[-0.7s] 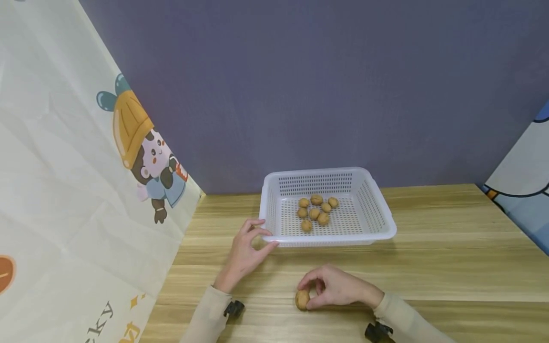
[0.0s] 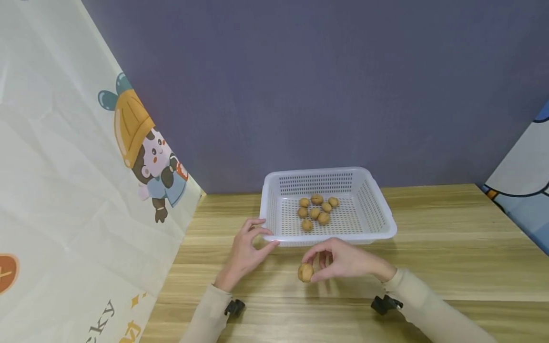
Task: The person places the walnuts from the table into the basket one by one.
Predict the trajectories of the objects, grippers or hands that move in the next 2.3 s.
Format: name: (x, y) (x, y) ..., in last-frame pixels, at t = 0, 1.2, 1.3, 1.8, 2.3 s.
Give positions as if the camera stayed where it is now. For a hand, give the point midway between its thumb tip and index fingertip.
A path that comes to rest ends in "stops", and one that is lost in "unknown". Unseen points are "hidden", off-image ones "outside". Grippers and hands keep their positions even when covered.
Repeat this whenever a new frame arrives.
brown walnut: (305, 272) (317, 182) (317, 183) (317, 200) (314, 206)
right hand: (309, 275) (322, 182) (321, 184) (321, 199) (322, 205)

